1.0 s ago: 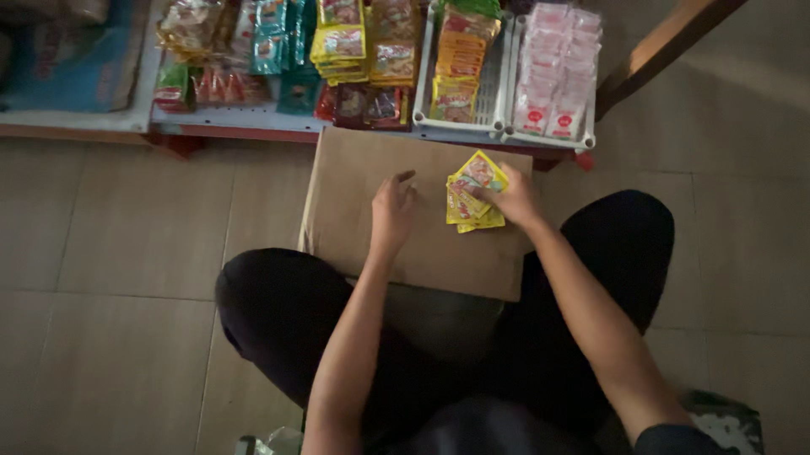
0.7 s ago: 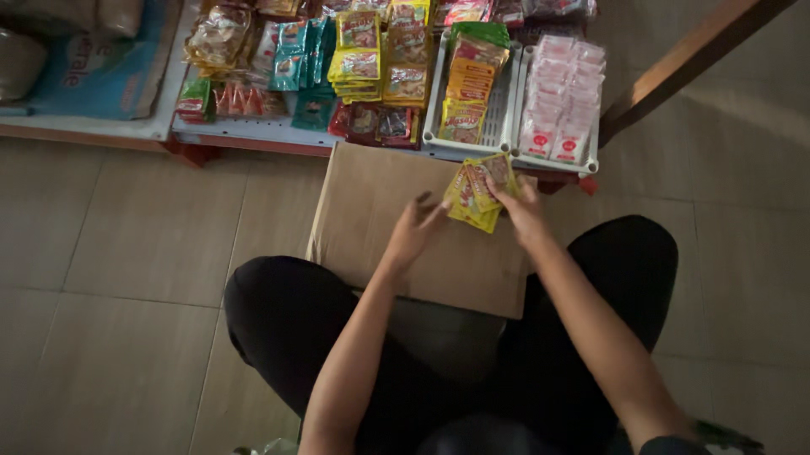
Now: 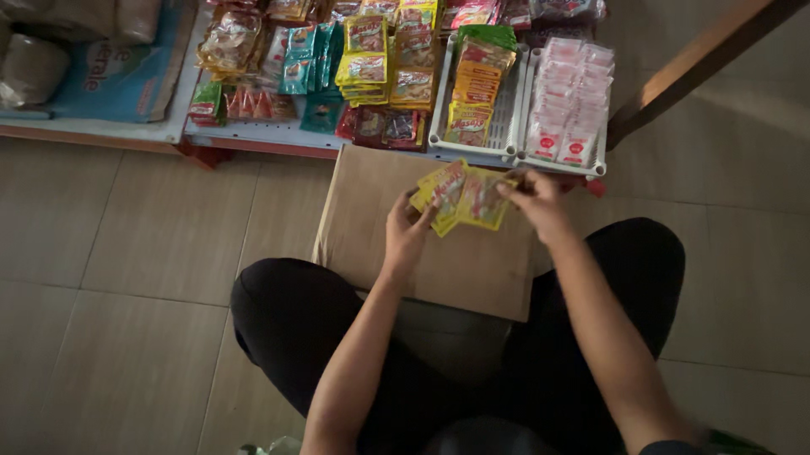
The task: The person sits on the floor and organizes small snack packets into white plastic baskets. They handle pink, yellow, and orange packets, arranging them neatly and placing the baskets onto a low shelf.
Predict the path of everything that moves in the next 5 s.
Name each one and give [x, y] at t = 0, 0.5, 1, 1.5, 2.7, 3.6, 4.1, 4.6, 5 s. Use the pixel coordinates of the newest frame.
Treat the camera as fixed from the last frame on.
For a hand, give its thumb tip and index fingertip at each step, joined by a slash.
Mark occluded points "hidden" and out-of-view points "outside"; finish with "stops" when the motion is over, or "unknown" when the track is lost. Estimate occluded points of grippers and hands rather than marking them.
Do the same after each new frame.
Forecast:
bunch of yellow seasoning packets: [461, 197] [463, 199] [474, 197] [460, 196] [468, 193] [475, 188] [510, 137] [491, 93] [477, 89]
left hand: [436, 204]/[426, 188] [450, 210]/[432, 186] [438, 204]/[434, 200] [438, 204]/[437, 200] [432, 203]/[439, 197] [454, 225]/[440, 185] [455, 206]/[449, 172] [443, 126]/[447, 117] [457, 114]/[450, 102]
right hand: [498, 187]/[501, 175] [491, 193]/[499, 183] [513, 189]/[512, 170] [472, 199]/[481, 188] [481, 204]/[481, 202] [472, 203]/[488, 175] [513, 161]/[523, 143] [498, 121]/[507, 97] [478, 131]/[486, 109]

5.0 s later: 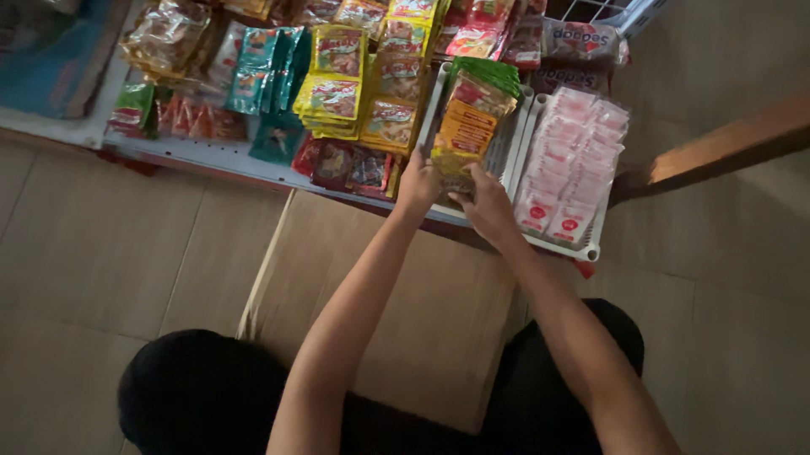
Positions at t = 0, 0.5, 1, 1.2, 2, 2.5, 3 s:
bunch of yellow seasoning packets: [453, 174] [460, 174] [463, 172] [465, 172] [429, 170] [429, 170] hidden
brown cardboard box: [382, 310] [382, 310] [382, 310] [382, 310] [382, 310] [379, 262] [158, 330]
left hand: [431, 165]/[426, 147] [443, 173]/[430, 143] [438, 170]/[430, 128] [442, 144]/[426, 124] [374, 187]/[368, 157] [277, 254]/[260, 247] outside
right hand: [451, 195]/[464, 172] [452, 198]/[494, 148] [447, 192]/[484, 144] [446, 190]/[484, 146] [513, 184]/[521, 162] [478, 224]/[484, 197] [313, 198]/[326, 165]

